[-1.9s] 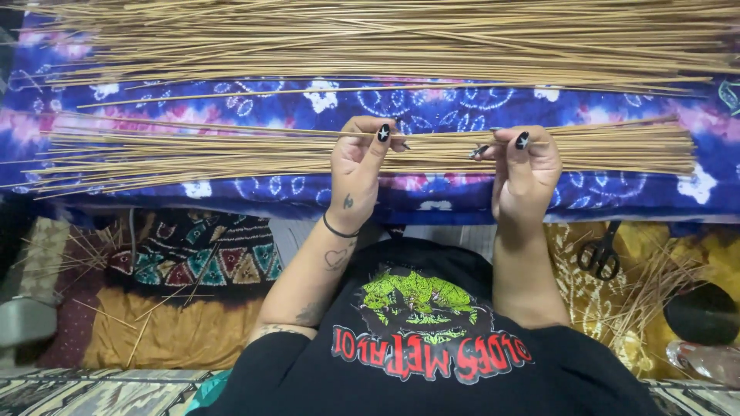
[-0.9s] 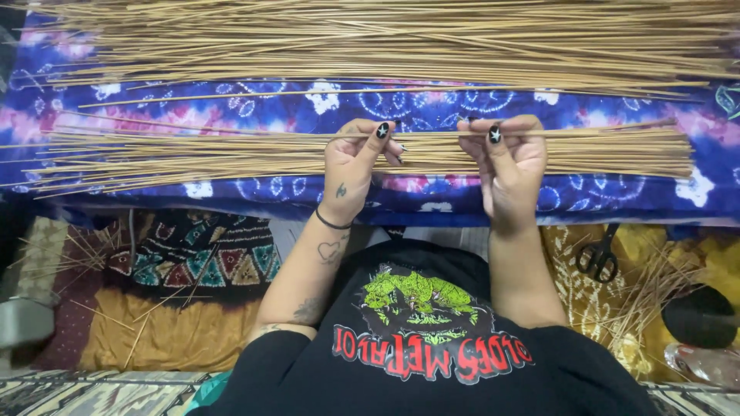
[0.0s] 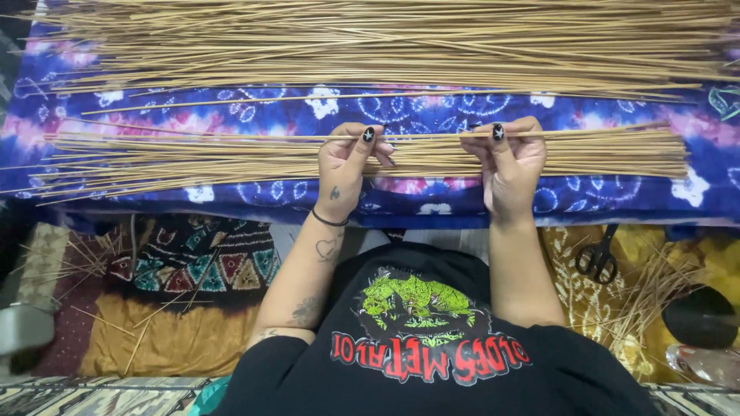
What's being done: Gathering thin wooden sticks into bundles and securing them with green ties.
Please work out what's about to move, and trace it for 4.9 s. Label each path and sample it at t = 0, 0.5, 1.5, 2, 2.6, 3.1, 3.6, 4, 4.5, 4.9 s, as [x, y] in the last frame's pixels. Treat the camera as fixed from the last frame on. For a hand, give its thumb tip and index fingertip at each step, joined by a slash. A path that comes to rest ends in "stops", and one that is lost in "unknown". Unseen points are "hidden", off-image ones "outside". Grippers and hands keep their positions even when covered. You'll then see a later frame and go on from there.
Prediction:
single thin wooden stick: [306, 138] [305, 137] [427, 146] [431, 145] [451, 155] [530, 155] [646, 156] [580, 162] [556, 143] [522, 159]
left hand: [371, 131]/[379, 129] [378, 133]/[384, 131] [383, 139]/[392, 140] [376, 136]/[390, 140] [394, 149]/[406, 153] [350, 147]/[379, 152] [307, 144]/[324, 157] [331, 139]/[296, 134] [351, 152]/[335, 145] [423, 158]/[419, 142]
right hand: [500, 130]/[508, 130] [484, 137]/[494, 137] [484, 138]/[499, 134] [489, 139]/[503, 141] [476, 147]/[497, 138] [466, 148]/[485, 149] [465, 154]/[481, 155] [477, 138]/[492, 146] [487, 130]/[500, 137] [482, 149]/[497, 159]

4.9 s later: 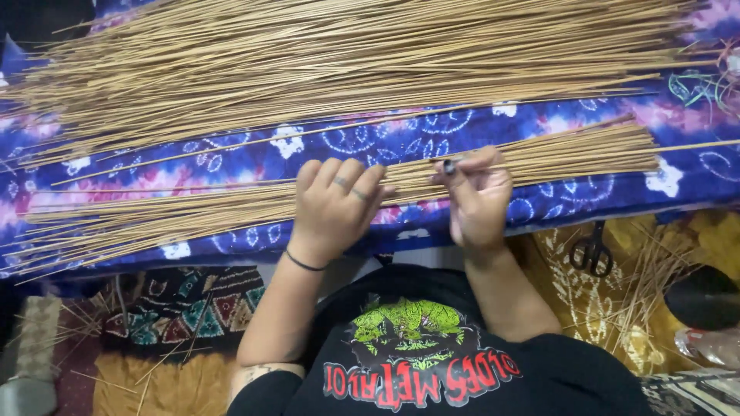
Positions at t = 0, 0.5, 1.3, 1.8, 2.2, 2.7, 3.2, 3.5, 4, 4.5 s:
single thin wooden stick: [486, 169] [412, 181] hidden hidden hidden hidden hidden hidden hidden hidden
bundle of thin wooden sticks: [347, 191] [347, 191] [369, 182] [382, 173] [383, 168] [377, 174] [377, 175] [385, 174] [387, 170] [365, 170]
left hand: [388, 182]/[382, 167] [401, 185]/[391, 176] [474, 167]/[472, 159] [487, 176]/[486, 143] [472, 173]/[481, 138] [472, 178]/[473, 147] [481, 169]/[480, 147] [480, 161]/[475, 155] [481, 164]/[473, 150] [476, 152]/[472, 150]
right hand: [447, 162]/[464, 169] [422, 174]/[441, 175] [619, 146]/[660, 128] [622, 154]/[644, 118] [597, 178]/[604, 125] [602, 182]/[604, 144] [628, 174]/[618, 153] outside/[677, 97] [704, 98]/[608, 85] [558, 169]/[595, 97]

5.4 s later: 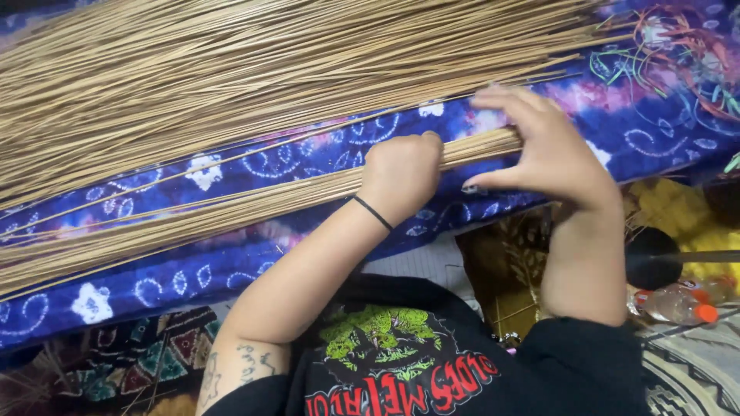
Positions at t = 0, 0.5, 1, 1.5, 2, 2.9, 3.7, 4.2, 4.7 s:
bundle of thin wooden sticks: [266, 206] [265, 197] [261, 212] [280, 215] [284, 199] [293, 194] [301, 194] stops
green plastic tie: hidden hidden hidden hidden hidden hidden [626, 75] [513, 113] [504, 130]
left hand: [427, 154]/[422, 153] [430, 152]/[424, 158] [441, 152]/[440, 166] [452, 185]/[444, 177] [455, 178]/[450, 176] [466, 156]/[452, 158] [463, 164]/[486, 105] [466, 154]/[505, 99] [463, 166]/[493, 102]
right hand: [475, 188]/[474, 102] [533, 108]/[468, 78] [529, 126]/[503, 150] [541, 137]/[512, 167] [560, 123]/[539, 87] [496, 135]/[502, 145] [574, 84]/[580, 69] [540, 106]/[536, 95] [523, 136]/[511, 131]

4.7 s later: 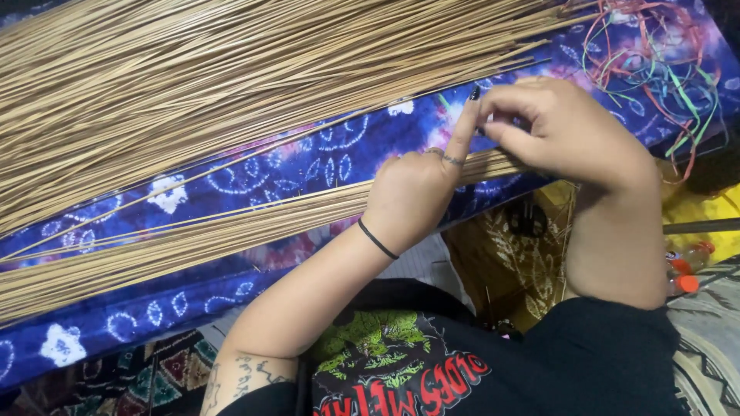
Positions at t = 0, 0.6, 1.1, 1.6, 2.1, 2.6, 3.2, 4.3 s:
bundle of thin wooden sticks: [277, 218] [273, 213] [277, 206] [269, 207] [261, 208] [256, 203] [274, 217] [251, 212]
green plastic tie: [478, 125] [477, 131] [475, 194] [422, 125] [478, 187] [509, 165] [469, 124] [440, 174]
left hand: [441, 164]/[463, 98] [441, 148]/[445, 134] [438, 143]/[441, 125] [436, 142]/[446, 101] [441, 153]/[441, 136] [448, 150]/[439, 138] [464, 167]/[449, 170] [424, 179]/[433, 137]
right hand: [497, 130]/[485, 125] [487, 98]/[483, 87] [548, 239]/[540, 240] [426, 121]/[426, 125] [530, 204]/[503, 196] [608, 167]/[589, 165] [463, 76]/[463, 69] [474, 201]/[469, 186]

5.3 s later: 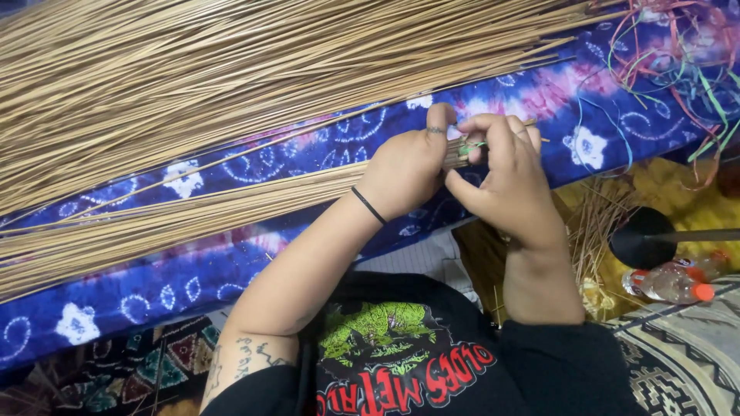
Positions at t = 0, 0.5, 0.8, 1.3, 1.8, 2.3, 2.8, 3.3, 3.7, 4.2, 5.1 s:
green plastic tie: [466, 150] [465, 167] [522, 137] [507, 132] [501, 130] [503, 130] [472, 143] [467, 144] [476, 137] [470, 145] [462, 143]
left hand: [436, 163]/[444, 122] [434, 158]/[427, 91] [435, 148]/[440, 84] [444, 145]/[451, 112] [437, 132]/[437, 114] [429, 143]/[432, 129] [428, 138]/[440, 145] [445, 130]/[445, 102] [439, 143]/[440, 114] [446, 140]/[433, 111] [440, 144]/[437, 89]
right hand: [446, 173]/[464, 131] [453, 158]/[446, 152] [510, 135]/[511, 119] [614, 103]/[492, 58] [590, 92]/[493, 20] [529, 97]/[507, 110] [452, 123]/[465, 103] [505, 151]/[509, 150] [494, 109]/[490, 122] [455, 142]/[451, 123] [457, 154]/[460, 146]

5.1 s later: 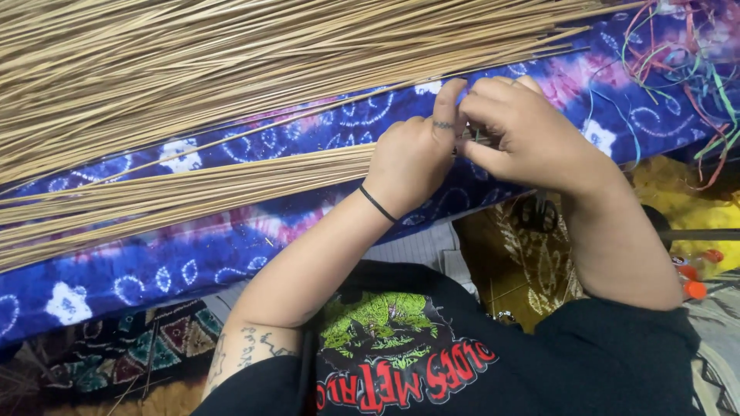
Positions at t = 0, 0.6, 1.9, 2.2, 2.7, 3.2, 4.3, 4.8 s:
green plastic tie: [474, 134] [483, 136] [479, 95] [483, 118] [514, 101] [519, 119] [470, 103] [480, 101]
left hand: [451, 134]/[451, 76] [445, 129]/[448, 79] [473, 138]/[459, 117] [471, 127]/[461, 115] [471, 131]/[470, 113] [467, 131]/[479, 111] [458, 97]/[454, 99] [462, 104]/[461, 104]
right hand: [469, 144]/[472, 137] [471, 151]/[457, 123] [484, 109]/[502, 62] [488, 91]/[505, 68] [540, 87]/[526, 17] [440, 121]/[425, 92] [489, 155]/[475, 165] [507, 154]/[490, 170]

